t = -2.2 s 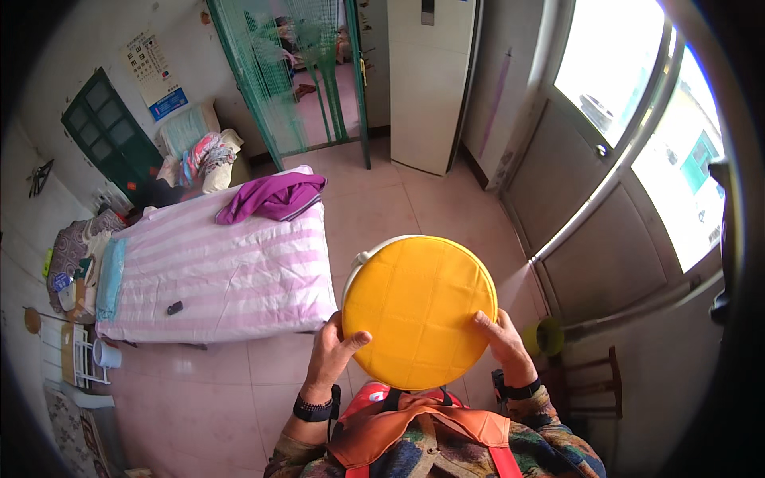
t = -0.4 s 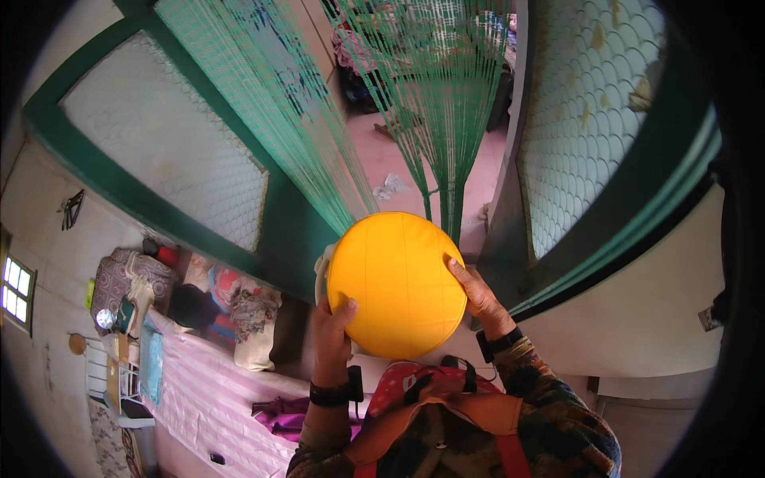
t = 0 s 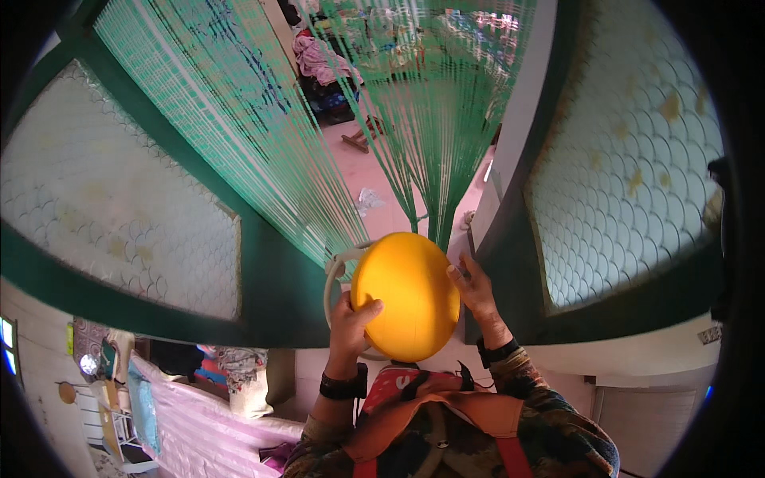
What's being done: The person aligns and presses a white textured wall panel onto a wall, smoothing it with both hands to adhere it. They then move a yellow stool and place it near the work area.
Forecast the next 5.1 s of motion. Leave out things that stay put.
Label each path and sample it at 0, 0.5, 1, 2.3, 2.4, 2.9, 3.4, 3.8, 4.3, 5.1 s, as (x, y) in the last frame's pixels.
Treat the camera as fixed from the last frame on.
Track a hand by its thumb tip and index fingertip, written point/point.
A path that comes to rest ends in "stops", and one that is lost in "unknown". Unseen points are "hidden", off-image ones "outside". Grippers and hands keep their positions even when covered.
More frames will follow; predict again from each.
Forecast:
yellow round stool: (403, 296) (392, 287) (398, 225) (393, 104) (405, 97) (456, 81) (478, 77) (493, 80) (509, 92) (523, 106)
green string curtain: (433, 114) (433, 114) (484, 84) (475, 81) (479, 81) (457, 103) stops
left hand: (379, 303)/(374, 293) (400, 278)/(385, 269) (397, 222)/(382, 221) (381, 95)/(378, 100) (393, 88)/(391, 94) (446, 73)/(448, 77) (469, 63)/(473, 70) (489, 63)/(494, 71) (506, 75)/(508, 83) (517, 89)/(519, 99)
right hand: (453, 271)/(458, 256) (372, 202)/(377, 188) (408, 139)/(421, 128) (491, 97)/(504, 103) (491, 99)/(503, 106) (478, 104)/(491, 118) (487, 85)/(487, 96) (494, 90)/(496, 100) (507, 102)/(508, 111) (519, 110)/(520, 123)

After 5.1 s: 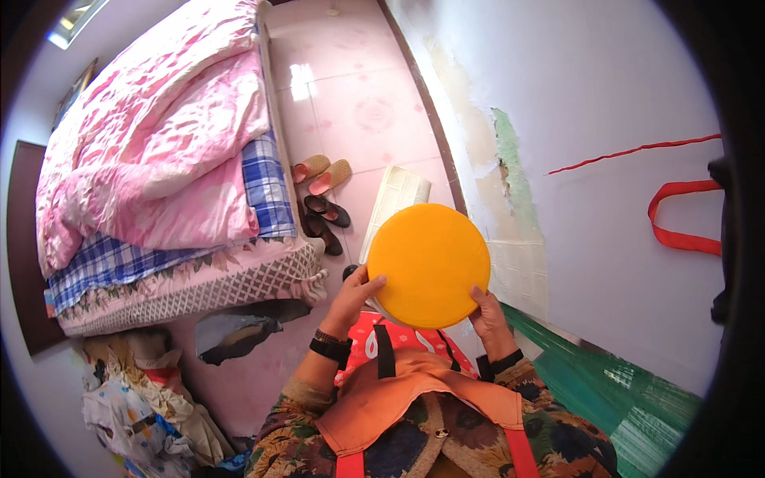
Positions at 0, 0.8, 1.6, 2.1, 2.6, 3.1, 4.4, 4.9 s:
yellow round stool: (428, 265) (369, 235) (364, 229) (375, 197) (369, 194) (367, 189) (373, 171) (373, 171)
white textured wall panel: (396, 203) (396, 203) (398, 218) (425, 228) (412, 215) stops
pair of black strap shoes: (324, 222) (324, 222) (324, 222) (324, 222) (324, 222) (323, 220) (341, 242) (341, 243)
pair of tan and pink slippers: (320, 172) (320, 172) (320, 172) (320, 172) (320, 172) (320, 172) (320, 172) (324, 188)
left hand: (383, 278)/(386, 265) (346, 270)/(342, 264) (346, 261)/(340, 260) (366, 222)/(361, 219) (366, 220)/(362, 218) (336, 235)/(328, 238) (351, 251)/(343, 254) (351, 251)/(344, 254)
right hand: (472, 287)/(466, 275) (418, 233)/(412, 242) (405, 247)/(408, 248) (443, 239)/(447, 240) (389, 252)/(389, 249) (380, 212)/(380, 213) (320, 183)/(311, 173) (323, 196)/(322, 193)

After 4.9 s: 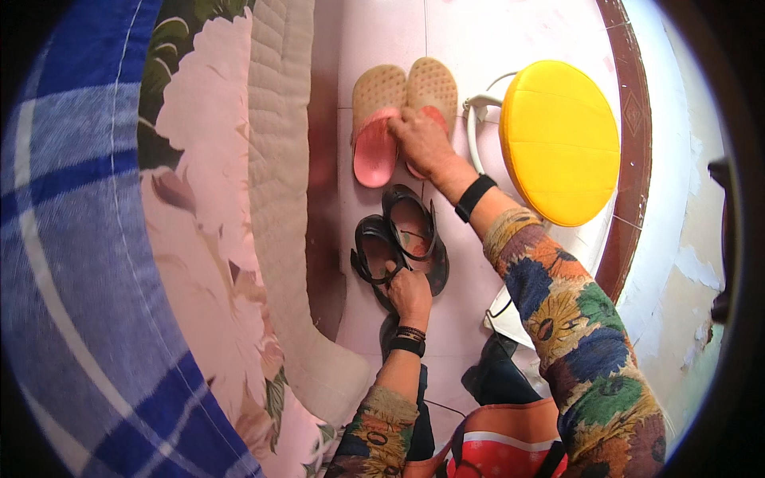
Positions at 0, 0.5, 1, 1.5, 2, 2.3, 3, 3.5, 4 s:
pair of black strap shoes: (399, 249) (471, 334) (473, 412) (389, 455) outside (365, 477) (372, 454) (370, 460) (354, 474)
pair of tan and pink slippers: (403, 117) (418, 231) (542, 317) (435, 463) outside outside outside outside outside
left hand: (414, 268)/(397, 266) (484, 353)/(477, 351) (481, 400)/(483, 396) (400, 457)/(408, 451) outside outside/(373, 477) (376, 455)/(381, 456) (377, 464)/(385, 465) outside
right hand: (395, 135)/(394, 127) (437, 258)/(433, 257) (555, 298)/(554, 290) (450, 451)/(456, 439) outside outside (326, 477)/(330, 473) (323, 471)/(323, 466) outside

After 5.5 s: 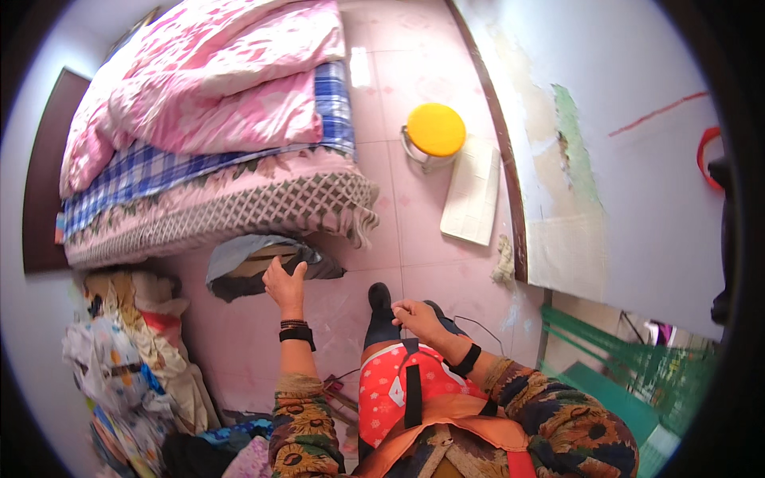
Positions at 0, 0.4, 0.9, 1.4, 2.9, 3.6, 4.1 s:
gray plastic bag of panels: (269, 264) (267, 270) (379, 261) (403, 204) (380, 227) (386, 222) (387, 225)
left hand: (302, 267)/(279, 258) (303, 268)/(294, 281) (360, 239)/(366, 248) (360, 158)/(363, 167) (352, 253)/(341, 244) (376, 261)/(382, 252) (372, 273)/(377, 260)
right hand: (395, 310)/(391, 307) (392, 302)/(389, 304) (396, 292)/(391, 292) (421, 261)/(432, 242) (388, 249)/(384, 247) (388, 256)/(389, 256) (388, 243)/(387, 242)

